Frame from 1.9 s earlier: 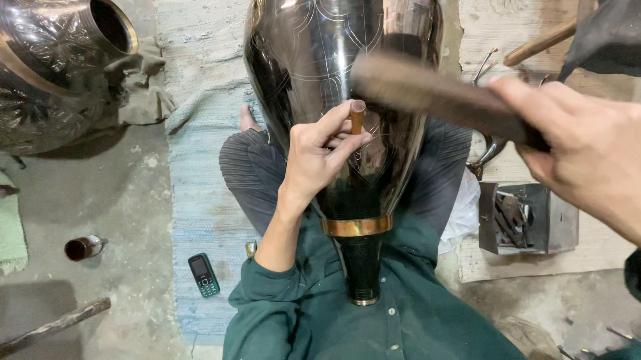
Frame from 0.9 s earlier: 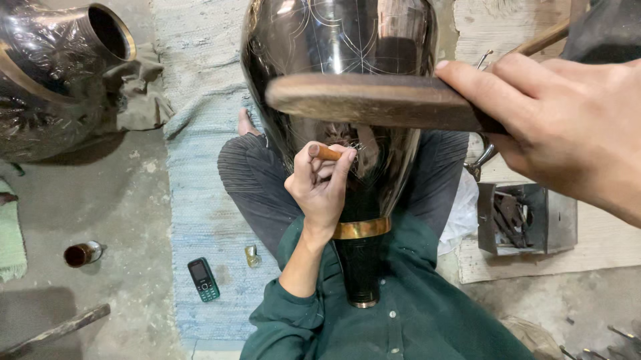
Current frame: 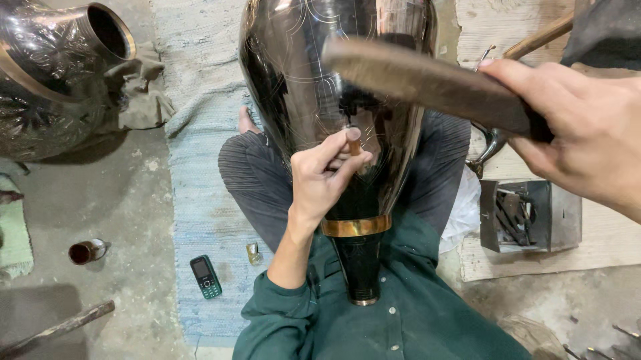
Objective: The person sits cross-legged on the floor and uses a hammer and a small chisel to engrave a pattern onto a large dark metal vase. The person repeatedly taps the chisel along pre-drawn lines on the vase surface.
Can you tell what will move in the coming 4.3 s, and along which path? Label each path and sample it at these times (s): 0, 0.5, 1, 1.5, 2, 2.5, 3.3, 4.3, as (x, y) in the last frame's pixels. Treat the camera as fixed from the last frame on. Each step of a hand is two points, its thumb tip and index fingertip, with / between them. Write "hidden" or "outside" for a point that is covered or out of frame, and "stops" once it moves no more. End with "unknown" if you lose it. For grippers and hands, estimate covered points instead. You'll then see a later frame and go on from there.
flat wooden mallet stick: (446, 90) (424, 113) (430, 128) (431, 123) (429, 100) (417, 107) (420, 96) (438, 146)
left hand: (363, 153)/(355, 130) (357, 154)/(347, 139) (364, 154)/(356, 137) (363, 156)/(356, 144) (361, 156)/(351, 135) (361, 159)/(353, 139) (365, 162)/(355, 139) (359, 162)/(352, 153)
right hand: (505, 122)/(488, 64) (510, 133)/(470, 81) (512, 130)/(473, 100) (515, 129)/(471, 96) (503, 132)/(483, 83) (490, 142)/(473, 84) (493, 135)/(466, 87) (513, 174)/(479, 127)

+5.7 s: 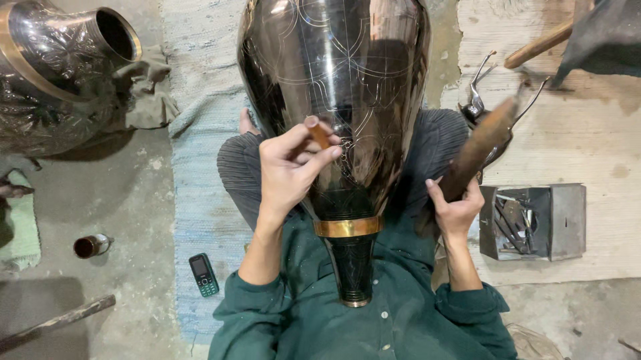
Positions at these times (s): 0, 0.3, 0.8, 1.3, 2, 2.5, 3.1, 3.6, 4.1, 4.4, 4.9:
flat wooden mallet stick: (469, 162) (443, 172) (450, 124) (483, 123) (486, 176) (448, 191) (484, 182) (489, 83) (459, 101) (500, 65) (471, 107)
small orange-handled chisel: (324, 139) (359, 122) (364, 119) (383, 124) (405, 144) (403, 142) (404, 140) (371, 121) (365, 116) (368, 116) (368, 125)
left hand: (335, 149)/(328, 129) (368, 134)/(363, 98) (373, 135)/(369, 96) (385, 143)/(390, 100) (396, 156)/(424, 129) (397, 157)/(428, 132) (395, 153)/(421, 129) (377, 138)/(373, 101) (373, 128)/(364, 93) (376, 129)/(371, 91) (378, 138)/(373, 98)
right hand: (429, 182)/(444, 173) (416, 202)/(425, 198) (455, 155)/(473, 135) (528, 150)/(530, 123) (476, 199)/(496, 187) (447, 223)/(461, 199) (470, 199)/(489, 190) (513, 130)/(507, 94) (516, 127)/(508, 90) (517, 122)/(519, 80) (520, 144)/(508, 110)

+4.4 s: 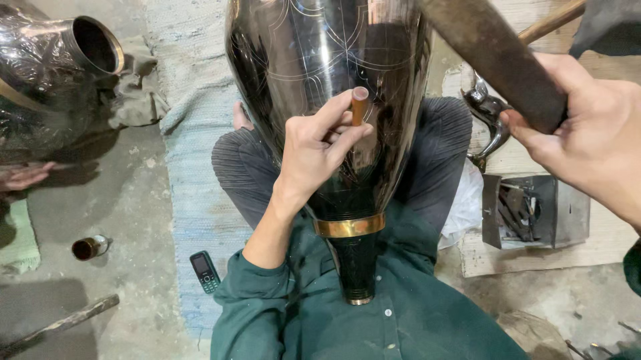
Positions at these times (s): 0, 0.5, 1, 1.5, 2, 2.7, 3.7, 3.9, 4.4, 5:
flat wooden mallet stick: (496, 55) (466, 99) (465, 107) (518, 156) (462, 192) (511, 183) (441, 115) (455, 104) (513, 75) (458, 105)
small orange-handled chisel: (358, 114) (358, 124) (368, 126) (393, 138) (402, 161) (404, 157) (345, 137) (362, 125) (370, 127) (357, 124)
left hand: (367, 128)/(359, 87) (369, 137)/(362, 96) (375, 143)/(375, 103) (387, 154)/(410, 113) (388, 167)/(425, 146) (393, 165)/(425, 144) (360, 141)/(345, 123) (371, 138)/(364, 101) (375, 143)/(378, 106) (366, 133)/(358, 108)
right hand: (515, 116)/(516, 71) (519, 137)/(505, 102) (519, 131)/(511, 96) (494, 183)/(510, 159) (460, 208)/(481, 189) (470, 194)/(495, 180) (524, 138)/(503, 96) (516, 134)/(502, 94) (521, 131)/(521, 89) (534, 122)/(522, 72)

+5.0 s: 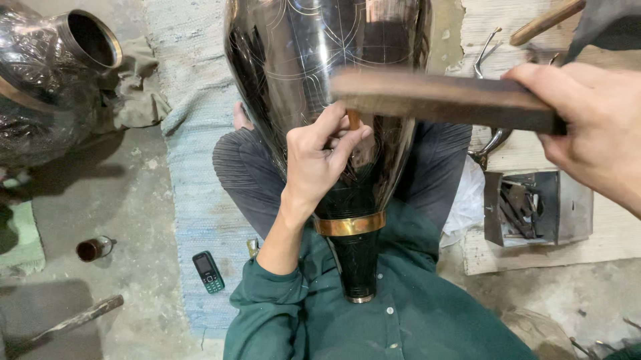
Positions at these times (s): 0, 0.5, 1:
flat wooden mallet stick: (456, 100) (434, 88) (444, 91)
right hand: (533, 116)/(520, 65) (524, 97)/(492, 48) (519, 113)/(501, 65)

